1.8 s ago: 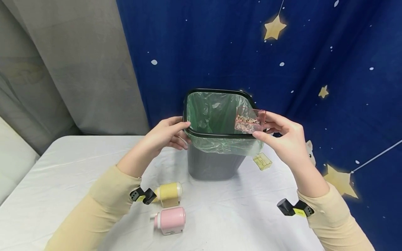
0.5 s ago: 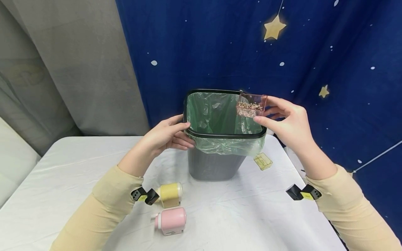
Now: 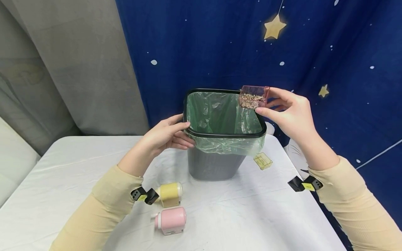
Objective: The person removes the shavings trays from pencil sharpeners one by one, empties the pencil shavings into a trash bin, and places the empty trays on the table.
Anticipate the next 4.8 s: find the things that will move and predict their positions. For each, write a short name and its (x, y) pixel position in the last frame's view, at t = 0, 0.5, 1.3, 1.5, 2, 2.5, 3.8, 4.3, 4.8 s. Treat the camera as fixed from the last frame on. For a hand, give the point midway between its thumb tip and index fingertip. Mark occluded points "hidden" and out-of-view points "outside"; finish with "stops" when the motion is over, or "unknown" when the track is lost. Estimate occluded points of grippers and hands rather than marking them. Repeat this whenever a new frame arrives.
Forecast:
transparent pink shavings tray: (254, 98) (250, 93) (249, 90) (249, 90) (247, 92) (245, 93) stops
right hand: (257, 100) (254, 95) (252, 90) (251, 91) stops

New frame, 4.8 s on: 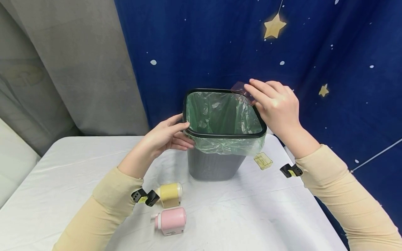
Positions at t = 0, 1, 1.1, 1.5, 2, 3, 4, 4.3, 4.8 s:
transparent pink shavings tray: (243, 93) (241, 93) (241, 93) (240, 93) (240, 95) (240, 93) (246, 91) (251, 91) (259, 91)
right hand: (248, 90) (245, 91) (245, 91) (245, 91) (243, 94) (244, 93) (254, 89) (258, 87) (265, 87)

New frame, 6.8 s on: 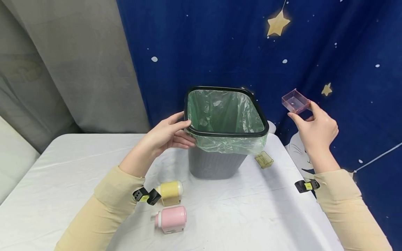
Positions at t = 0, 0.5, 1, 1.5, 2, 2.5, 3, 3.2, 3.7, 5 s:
transparent pink shavings tray: (295, 102) (296, 112) (296, 121) (295, 131) (294, 138) (293, 144) (293, 148) (292, 149) (290, 154) (285, 163)
right hand: (296, 106) (296, 116) (296, 125) (295, 134) (294, 141) (294, 146) (294, 150) (293, 152) (292, 156) (288, 165)

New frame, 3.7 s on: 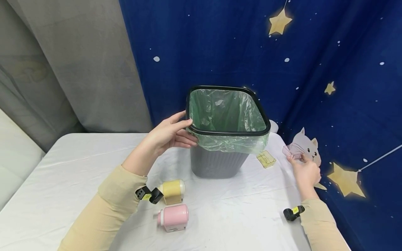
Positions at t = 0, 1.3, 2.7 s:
transparent pink shavings tray: (293, 153) (288, 162) hidden
right hand: (294, 155) (290, 165) unknown

